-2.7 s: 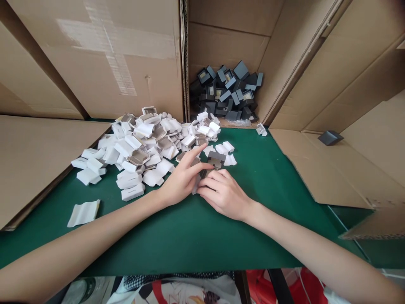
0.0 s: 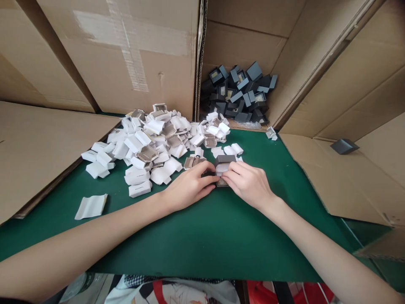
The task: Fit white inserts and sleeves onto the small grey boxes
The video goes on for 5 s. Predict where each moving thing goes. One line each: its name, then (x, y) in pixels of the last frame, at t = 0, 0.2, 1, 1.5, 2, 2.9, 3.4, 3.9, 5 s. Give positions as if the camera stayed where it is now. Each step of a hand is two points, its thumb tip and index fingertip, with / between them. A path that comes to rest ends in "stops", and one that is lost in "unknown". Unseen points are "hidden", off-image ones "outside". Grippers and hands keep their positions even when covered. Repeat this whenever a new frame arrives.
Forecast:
thin white liner strip: (222, 169) (223, 169) (223, 170) (222, 170) (223, 169) (223, 172) (223, 172) (222, 173) (222, 177)
white slotted box insert: (234, 149) (234, 149) (234, 149) (234, 149) (234, 149) (234, 149) (234, 149) (234, 149) (243, 149)
left hand: (213, 187)/(221, 181) (214, 187)/(221, 181) (213, 186)/(221, 181) (212, 184)/(219, 180) (210, 180)/(216, 176) (212, 184)/(219, 176) (211, 184)/(214, 181) (211, 184)/(217, 179) (216, 199)/(225, 186)
right hand: (227, 173)/(229, 179) (225, 174)/(227, 178) (228, 177)/(224, 180) (231, 170)/(223, 166) (233, 172)/(223, 164) (227, 170)/(228, 170) (227, 170)/(227, 175) (240, 156)/(236, 153) (245, 157)/(246, 147)

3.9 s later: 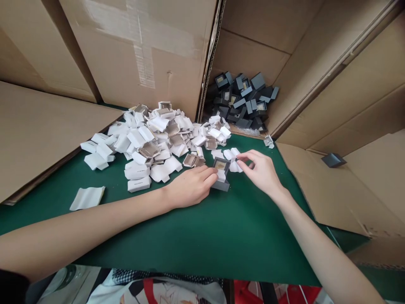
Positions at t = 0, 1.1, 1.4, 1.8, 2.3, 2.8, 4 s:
small grey hinged box: (221, 174) (222, 178) (220, 178) (221, 176) (218, 169) (218, 170) (216, 167)
thin white liner strip: (221, 175) (221, 179) (220, 178) (215, 179) (213, 173) hidden hidden
white slotted box insert: (231, 154) (242, 154) (236, 159) (227, 179) (226, 176) (220, 176) (217, 175)
left hand: (209, 185)/(215, 180) (213, 199)/(223, 188) (214, 194)/(220, 187) (216, 190)/(220, 174) (216, 188)/(217, 165) (216, 187)/(217, 168) (215, 184)/(215, 171)
right hand: (239, 160)/(236, 157) (243, 162)/(246, 152) (240, 167)/(243, 156) (234, 185)/(232, 183) (231, 182)/(226, 179) (224, 185)/(218, 179) (221, 182)/(221, 173)

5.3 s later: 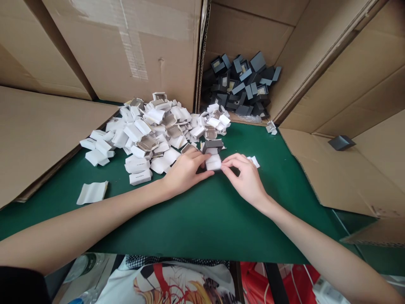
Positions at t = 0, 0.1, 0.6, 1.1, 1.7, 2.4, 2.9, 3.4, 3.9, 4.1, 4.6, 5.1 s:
left hand: (214, 173)/(212, 159) (213, 173)/(213, 159) (213, 172)/(212, 158) (213, 173)/(212, 159) (212, 173)/(212, 159) (213, 173)/(212, 159) (213, 174)/(212, 159) (215, 169)/(213, 160) (214, 169)/(211, 164) (214, 169)/(211, 164) (215, 172)/(212, 159) (218, 182)/(212, 167)
right hand: (223, 166)/(222, 171) (223, 166)/(221, 171) (223, 164)/(220, 160) (223, 162)/(217, 160) (222, 164)/(222, 166) (220, 166)/(222, 163) (220, 165)/(217, 159) (219, 163)/(222, 162) (223, 163)/(220, 164) (222, 163)/(220, 166) (225, 164)/(220, 164) (217, 168)/(219, 157)

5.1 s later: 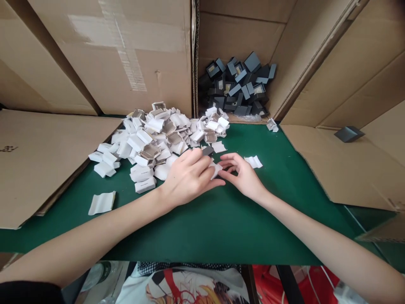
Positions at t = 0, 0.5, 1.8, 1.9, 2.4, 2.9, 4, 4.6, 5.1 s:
small grey hinged box: (210, 160) (205, 165) (211, 173) (211, 174) (210, 174) (210, 174) (204, 169) (202, 164) (198, 168)
white slotted box insert: (216, 170) (213, 172) (217, 178) (217, 178) (216, 179) (215, 180) (209, 181) (205, 179) (198, 174)
left hand: (220, 185)/(213, 170) (212, 177)/(212, 143) (208, 174)/(215, 166) (208, 174)/(215, 165) (208, 174)/(216, 166) (207, 175)/(214, 164) (204, 171)/(210, 158) (200, 164)/(204, 150) (195, 161)/(199, 151)
right hand: (219, 171)/(221, 160) (220, 168)/(218, 168) (218, 174)/(219, 175) (219, 172)/(218, 174) (220, 171)/(220, 174) (218, 173)/(222, 181) (215, 190)/(206, 177) (214, 189)/(202, 177) (243, 156)/(241, 157)

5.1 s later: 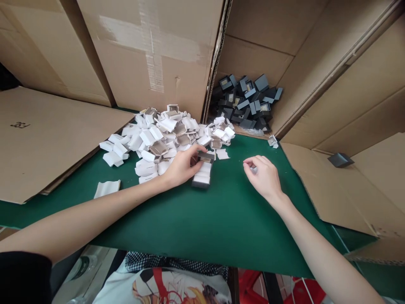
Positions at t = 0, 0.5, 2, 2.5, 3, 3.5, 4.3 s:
small grey hinged box: (203, 170) (206, 170) (204, 172) (205, 169) (188, 144) (175, 161) (216, 206)
white slotted box insert: (202, 175) (205, 179) (202, 181) (207, 178) (189, 151) (197, 174) (212, 215)
left hand: (202, 163)/(206, 154) (201, 165)/(211, 154) (204, 167)/(206, 167) (205, 165)/(200, 163) (189, 137)/(181, 133) (190, 154)/(207, 152) (221, 199)/(222, 193)
right hand: (246, 164)/(243, 166) (221, 145)/(212, 137) unknown

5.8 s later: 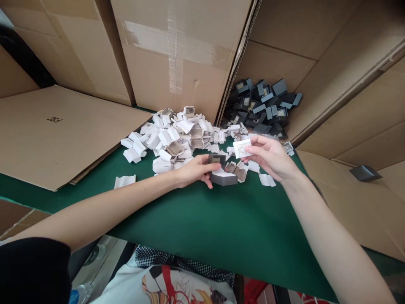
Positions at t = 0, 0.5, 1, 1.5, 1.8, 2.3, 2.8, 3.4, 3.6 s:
white slotted box insert: (223, 173) (214, 174) (215, 173) (215, 171) (214, 171) (216, 176) (218, 176) stops
white lid insert: (242, 149) (239, 155) (225, 162) (223, 163) (226, 164) (222, 165) (216, 165) stops
left hand: (225, 166)/(225, 164) (213, 145)/(228, 160) (214, 146)/(228, 160) (213, 145)/(227, 159) (213, 146)/(228, 160) (216, 147)/(229, 163) (214, 147)/(228, 161) (218, 150)/(227, 160) (222, 163)/(223, 159)
right hand: (244, 148)/(246, 147) (243, 156)/(254, 155) (235, 161)/(228, 165) (228, 166)/(225, 154) (232, 162)/(228, 161) (226, 165)/(221, 164) (220, 165)/(218, 163) (221, 163)/(218, 163) (221, 163)/(222, 163)

